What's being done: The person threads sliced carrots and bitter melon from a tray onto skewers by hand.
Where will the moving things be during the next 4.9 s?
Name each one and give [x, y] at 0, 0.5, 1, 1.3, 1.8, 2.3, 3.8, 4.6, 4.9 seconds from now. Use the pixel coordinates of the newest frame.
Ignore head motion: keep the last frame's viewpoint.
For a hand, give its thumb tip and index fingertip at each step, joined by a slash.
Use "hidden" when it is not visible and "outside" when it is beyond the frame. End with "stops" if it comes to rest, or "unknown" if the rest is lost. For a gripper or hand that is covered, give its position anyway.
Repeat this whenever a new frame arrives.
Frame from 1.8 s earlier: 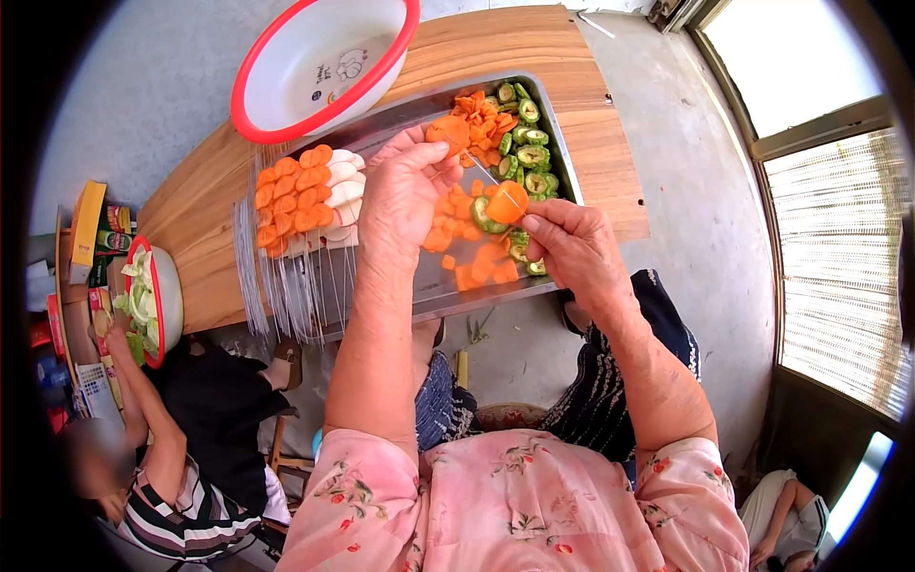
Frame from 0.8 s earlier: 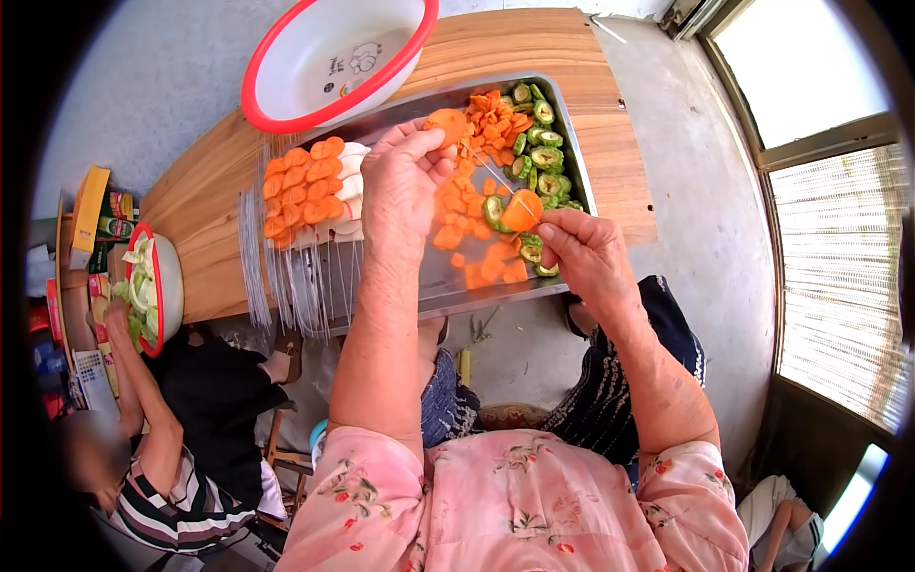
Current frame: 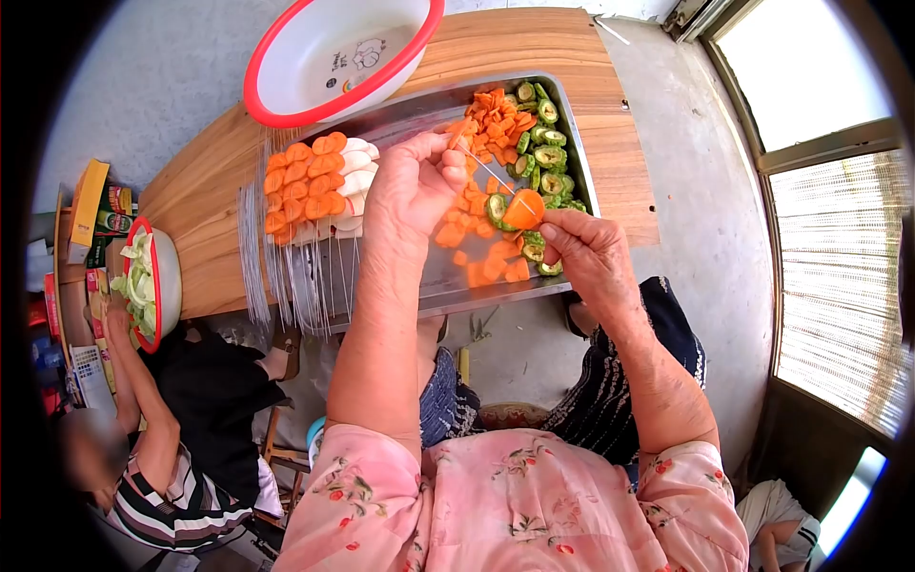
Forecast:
thin metal skewer with carrot: [532, 212] [528, 217] [525, 212] [521, 214] [523, 222] [531, 225] [534, 194] [593, 147] [612, 147]
round carrot slice: [459, 137] [461, 135] [478, 140] [476, 140] [479, 141] [488, 144] [514, 156] [578, 111] [599, 109]
left hand: [445, 139]/[450, 130] [449, 141]/[451, 129] [466, 152]/[470, 138] [467, 149]/[462, 136] [469, 148]/[468, 135] [476, 147]/[472, 136] [501, 156]/[498, 146] [493, 164]/[517, 139] [467, 164]/[485, 143]
right hand: [543, 230]/[533, 221] [539, 234]/[531, 230] [537, 229]/[525, 229] [535, 229]/[520, 232] [539, 235]/[520, 243] [547, 240]/[529, 246] [543, 215]/[533, 222] [607, 185]/[591, 190] [623, 185]/[606, 189]

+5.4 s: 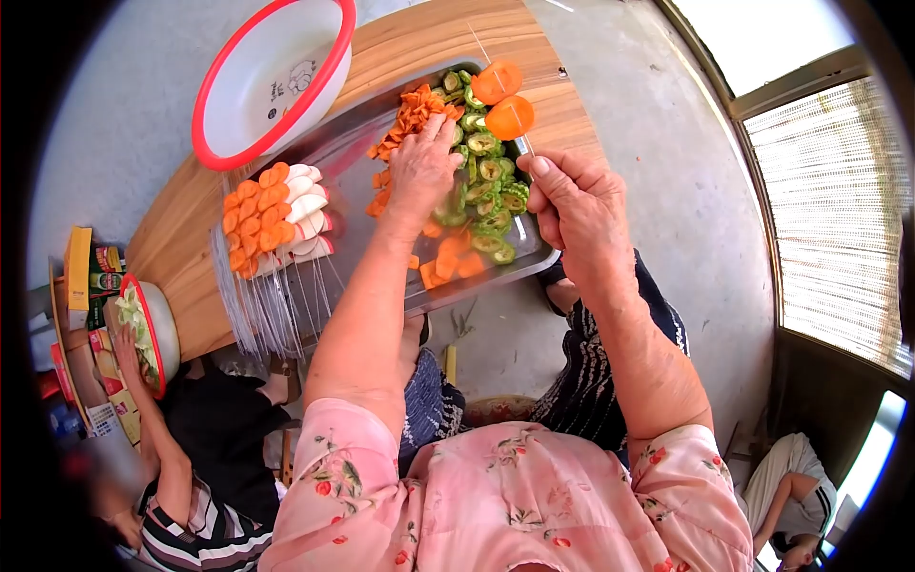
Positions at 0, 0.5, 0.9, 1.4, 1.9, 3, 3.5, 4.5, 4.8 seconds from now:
thin metal skewer with carrot: [516, 119] [519, 119] [519, 119] [493, 134] [456, 157] [434, 194] [433, 191] [439, 190] [444, 191]
round carrot slice: [497, 83] [501, 81] [499, 83] [471, 98] [428, 126] [400, 169] [400, 161] [413, 157] [425, 161]
round carrot slice: hidden hidden hidden [393, 139] [378, 124] [349, 133] [376, 138] [377, 133] [392, 135]
left hand: [458, 159]/[454, 124] [429, 155]/[422, 144] [461, 152]/[440, 119] [386, 142]/[382, 131] [359, 136]/[363, 121] [343, 141]/[337, 133] [364, 146]/[358, 135] [379, 127]/[388, 118] [397, 129]/[406, 120]
right hand: [539, 157]/[521, 166] [543, 158]/[523, 165] [540, 159]/[522, 164] [520, 172]/[504, 178] [486, 191]/[472, 196] [465, 225]/[456, 225] [461, 220]/[451, 222] [460, 213]/[452, 212] [464, 208]/[458, 208]

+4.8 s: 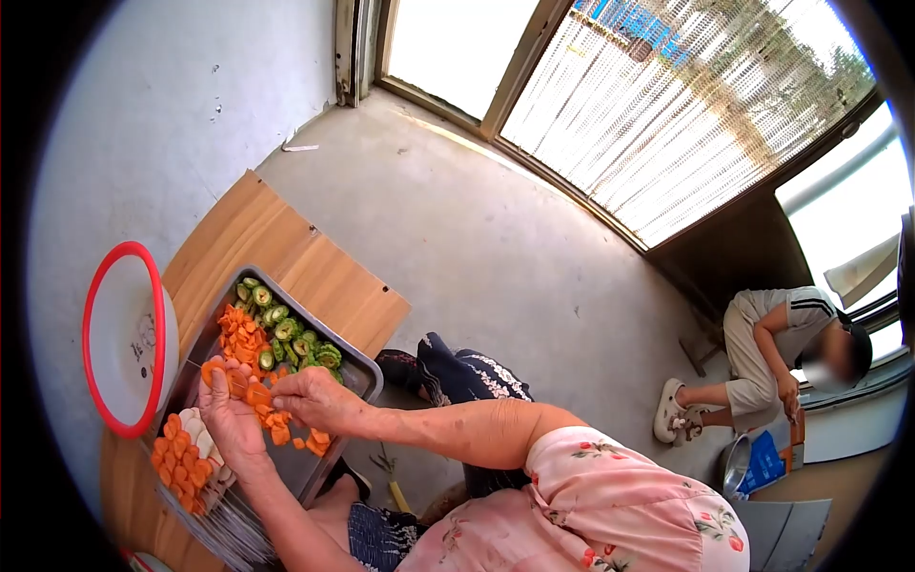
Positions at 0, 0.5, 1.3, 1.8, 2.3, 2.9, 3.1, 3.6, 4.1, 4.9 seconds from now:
thin metal skewer with carrot: [259, 395] [262, 366] [272, 337] [272, 339] [275, 336] [279, 330] stops
round carrot slice: [237, 383] [243, 353] [251, 321] [252, 323] [255, 321] stops
round carrot slice: [214, 373] [221, 341] [231, 308] [232, 309] [234, 308] stops
green bitter melon slice: hidden hidden [237, 382] hidden hidden hidden hidden hidden hidden [238, 413]
left hand: [214, 369]/[216, 357] [255, 361]/[244, 342] [242, 381]/[234, 373] [260, 362]/[252, 347] [254, 378]/[242, 363] [236, 368]/[231, 358] [245, 370]/[233, 356] [260, 358]/[234, 340] [238, 340]/[230, 322] [272, 367]/[258, 355]
right hand: [275, 399]/[274, 399] [279, 372]/[277, 378] [287, 347]/[281, 355] [286, 347]/[282, 353] [290, 345]/[284, 351] stops

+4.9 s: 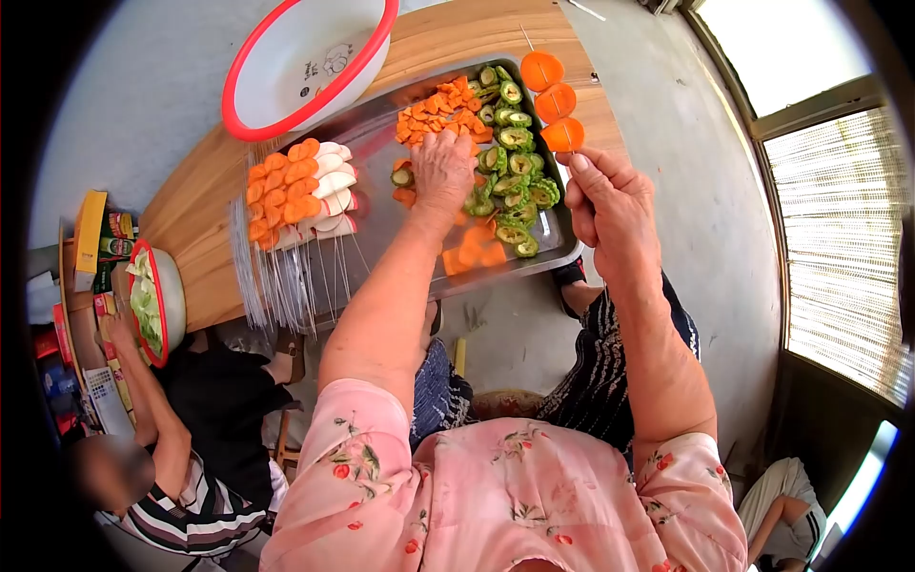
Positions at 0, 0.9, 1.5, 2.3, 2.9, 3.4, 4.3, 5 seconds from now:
thin metal skewer with carrot: [568, 136] [536, 157] [527, 162] [525, 163] [520, 173] [501, 193] [493, 196] [484, 199]
round carrot slice: [555, 103] [517, 126] [508, 133] [505, 135] [494, 147] [469, 169] [463, 171] [458, 174]
round carrot slice: [540, 70] [495, 112] hidden hidden [466, 125] [439, 154] [435, 152] [428, 148]
small squarish carrot slice: hidden hidden [476, 219] [424, 154] [394, 116] [396, 113] [406, 117] [416, 115]
left hand: [472, 162]/[465, 141] [412, 151]/[414, 140] [471, 208]/[475, 208] [413, 155]/[416, 142] [379, 125]/[382, 119] [376, 125]/[382, 115] [389, 126]/[394, 117] [398, 127]/[398, 119]
right hand: [579, 155]/[560, 156] [554, 173]/[537, 173] [544, 176]/[529, 182] [542, 177]/[525, 181] [540, 188]/[532, 188] [521, 207]/[514, 207] [512, 212]/[501, 217] [503, 210]/[491, 223]

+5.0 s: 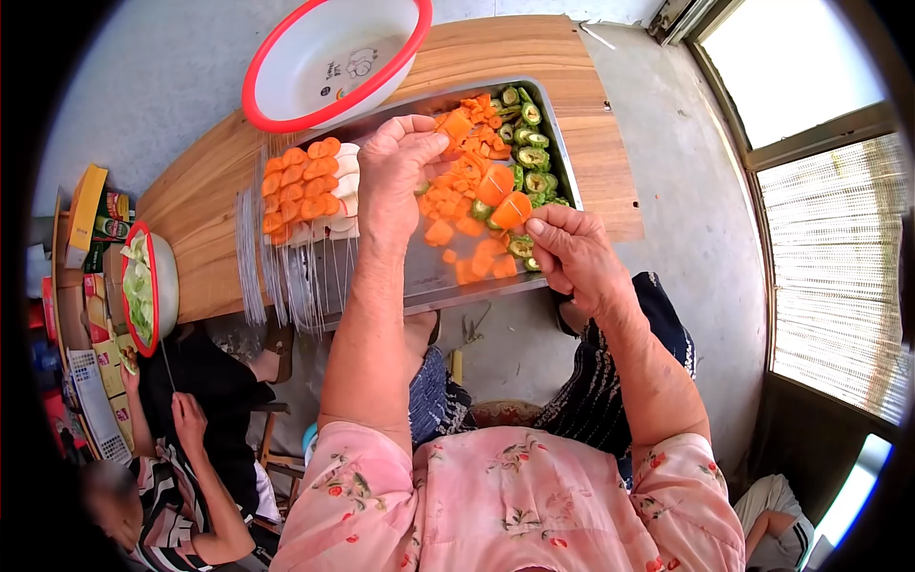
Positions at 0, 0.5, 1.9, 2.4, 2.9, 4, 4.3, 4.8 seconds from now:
thin metal skewer with carrot: [516, 210] [510, 209] hidden [290, 228] [283, 231] hidden hidden hidden
round carrot slice: [495, 184] [485, 183] hidden [280, 209] [274, 217] hidden hidden hidden
round carrot slice: [471, 158] [468, 154] hidden [273, 194] [267, 202] hidden hidden hidden
small squarish carrot slice: [455, 126] [452, 123] hidden [265, 180] [260, 188] hidden hidden hidden
thin metal skewer: hidden hidden hidden hidden hidden hidden [277, 326] [452, 250]
left hand: [439, 135]/[438, 127] [443, 131]/[448, 124] [326, 137]/[296, 117] [363, 148]/[353, 134] [390, 139]/[385, 137] [296, 317]/[301, 320] [283, 341]/[285, 343] [366, 347]/[374, 347]
right hand: [531, 222]/[518, 233] [529, 219]/[516, 235] [401, 273]/[400, 280] [301, 247]/[310, 264] [324, 276]/[337, 279] [452, 338]/[450, 336] [467, 332]/[466, 329] [538, 196]/[488, 194]

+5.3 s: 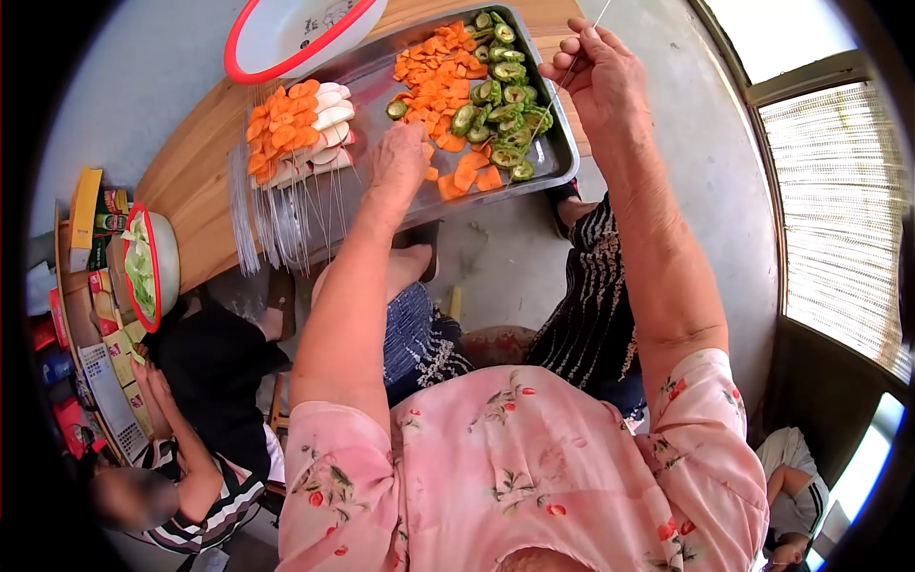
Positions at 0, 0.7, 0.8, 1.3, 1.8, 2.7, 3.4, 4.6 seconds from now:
thin metal skewer: [563, 79] [526, 72] [523, 74] [480, 85] [457, 85] [458, 84] [463, 88] [498, 71]
rectangular carrot slice: [421, 151] [427, 148] [428, 147] [410, 97] [410, 65] [419, 60] [442, 68] [486, 55]
left hand: [428, 148]/[419, 138] [435, 161]/[423, 135] [433, 159]/[423, 135] [399, 91]/[399, 84] [395, 65]/[401, 55] [409, 60]/[408, 41] [430, 69]/[432, 47] [443, 136]/[443, 130]
right hand: [593, 27]/[571, 24] [526, 52]/[507, 55] [521, 53]/[503, 57] [488, 91]/[477, 88] [476, 97]/[464, 86] [473, 98]/[464, 91] [470, 93]/[466, 96] [508, 71]/[494, 74]

